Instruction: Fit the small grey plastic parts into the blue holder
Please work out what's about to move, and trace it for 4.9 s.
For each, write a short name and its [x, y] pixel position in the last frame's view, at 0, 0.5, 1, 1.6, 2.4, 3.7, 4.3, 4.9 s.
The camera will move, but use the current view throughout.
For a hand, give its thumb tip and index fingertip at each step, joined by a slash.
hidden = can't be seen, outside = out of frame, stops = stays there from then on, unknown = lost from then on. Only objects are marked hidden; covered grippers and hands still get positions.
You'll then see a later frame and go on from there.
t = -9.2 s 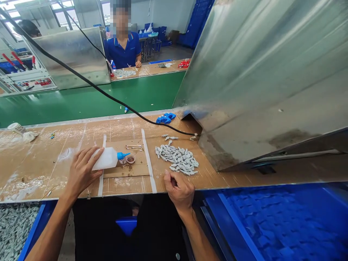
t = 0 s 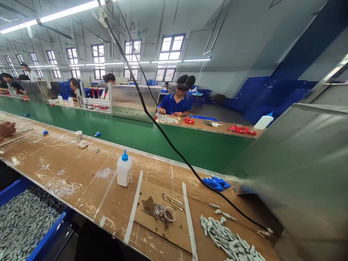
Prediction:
blue plastic holder: hidden hidden outside outside [156, 252] [161, 260] [150, 248] [149, 248]
small grey plastic part: hidden hidden hidden hidden [203, 248] [189, 240] [167, 208] [165, 208]

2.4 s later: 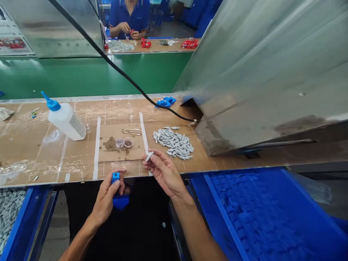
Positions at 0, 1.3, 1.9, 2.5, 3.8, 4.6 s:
blue plastic holder: [116, 178] [121, 180] [111, 178] [111, 178] [110, 174] [107, 186]
small grey plastic part: [149, 156] [139, 157] [121, 143] [119, 143] [120, 165] [115, 185]
left hand: [118, 178]/[125, 172] [121, 180]/[127, 177] [112, 177]/[118, 177] [112, 177]/[118, 177] [111, 173]/[116, 171] [110, 191]/[110, 181]
right hand: [153, 156]/[149, 151] [140, 154]/[142, 153] [119, 140]/[120, 140] [119, 140]/[119, 141] [124, 164]/[123, 162] [118, 188]/[114, 188]

